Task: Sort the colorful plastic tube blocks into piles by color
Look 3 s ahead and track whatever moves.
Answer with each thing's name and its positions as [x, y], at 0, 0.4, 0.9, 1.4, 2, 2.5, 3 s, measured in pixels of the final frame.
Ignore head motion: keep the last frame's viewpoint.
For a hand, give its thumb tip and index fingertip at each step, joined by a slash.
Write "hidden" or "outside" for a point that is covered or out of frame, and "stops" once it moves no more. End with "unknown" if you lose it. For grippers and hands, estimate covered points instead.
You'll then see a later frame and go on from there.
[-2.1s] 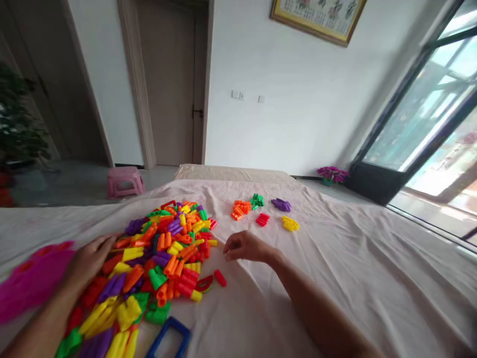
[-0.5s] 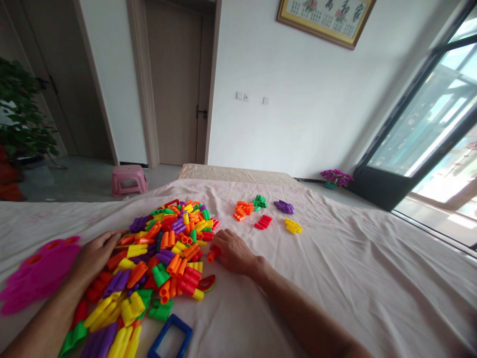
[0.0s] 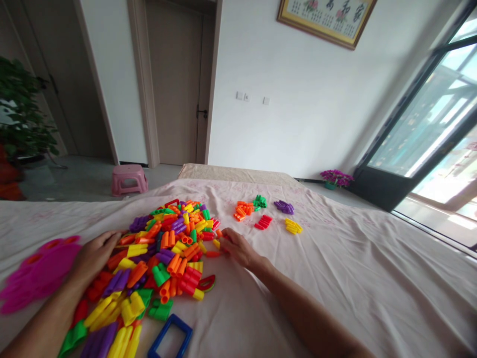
red tube block: [219, 234] [222, 233] [255, 225] [259, 227] [259, 227] hidden hidden
red tube block: hidden hidden hidden [216, 225] [216, 225] [245, 217] [226, 222]
right hand: [218, 240]/[222, 244] [222, 237]/[222, 240] [253, 225]/[252, 216] [227, 236]/[221, 235] [208, 239]/[213, 235] [246, 220]/[247, 218] [227, 227]/[228, 220]

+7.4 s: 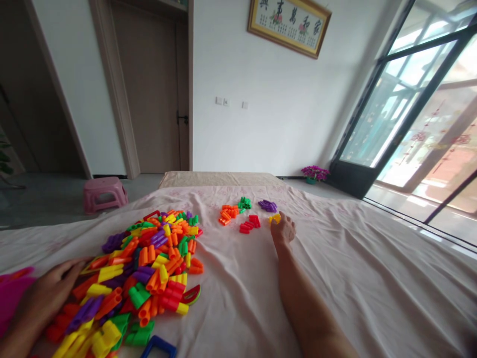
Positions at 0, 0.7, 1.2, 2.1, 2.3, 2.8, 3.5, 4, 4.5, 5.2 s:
red double tube block: hidden hidden hidden [205, 235] [220, 221] [243, 228] [245, 230] stops
orange tube blocks: [196, 266] [196, 266] [196, 266] [196, 266] [196, 266] [196, 266] [196, 266] [199, 260] [221, 224] [219, 222]
right hand: [276, 220]/[281, 212] [206, 240]/[199, 228] [195, 240]/[196, 230] [203, 238]/[203, 229] [219, 224]/[220, 215] [246, 220]/[249, 215] [226, 223]/[225, 221] [196, 277]/[199, 263] [220, 228]/[221, 225] [197, 247]/[189, 244]

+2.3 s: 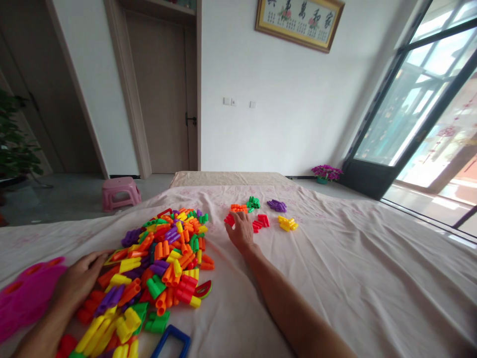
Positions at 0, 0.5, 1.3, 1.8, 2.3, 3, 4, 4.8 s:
red double tube block: [230, 220] [252, 227] [254, 229] [255, 231] [255, 231] [255, 231] hidden hidden
orange tube blocks: [207, 263] [207, 263] [207, 263] [209, 257] [230, 223] stops
red-orange tube block: hidden hidden [202, 243] [202, 243] [202, 243] [202, 243] [250, 217] [248, 226]
right hand: [228, 223]/[230, 214] [255, 220]/[258, 214] [235, 221]/[235, 220] [207, 273]/[209, 260] [230, 227]/[230, 224] [208, 244]/[200, 241] [249, 221]/[249, 211] [216, 254]/[212, 242]

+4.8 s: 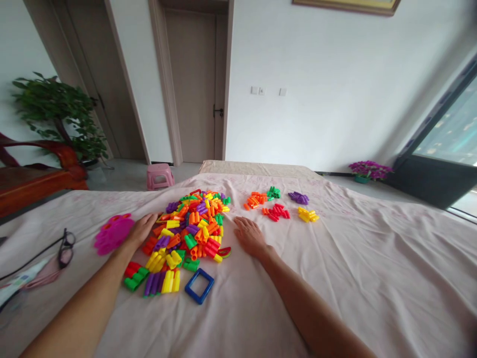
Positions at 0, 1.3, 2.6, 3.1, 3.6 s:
red tube block: hidden hidden [247, 230] [272, 210] hidden
left hand: [157, 214]/[161, 214] [207, 222]/[201, 206] [161, 219]/[163, 217] [161, 218]/[162, 217] unknown
right hand: [236, 230]/[233, 221] [240, 226]/[236, 222] [248, 238]/[241, 227] [269, 213]/[266, 206] [234, 224]/[233, 223]

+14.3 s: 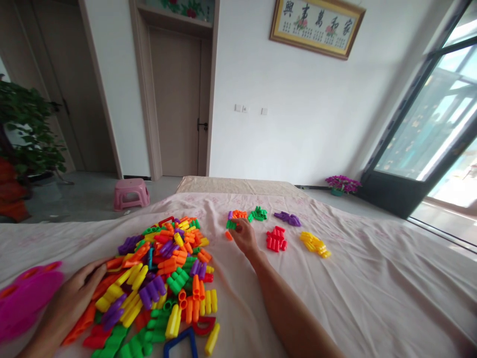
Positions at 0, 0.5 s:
green and purple tube blocks: [231, 222] [182, 248]
left hand: [105, 264]/[111, 261] [157, 258]/[158, 246]
right hand: [232, 229]/[230, 221] [196, 257]/[185, 254]

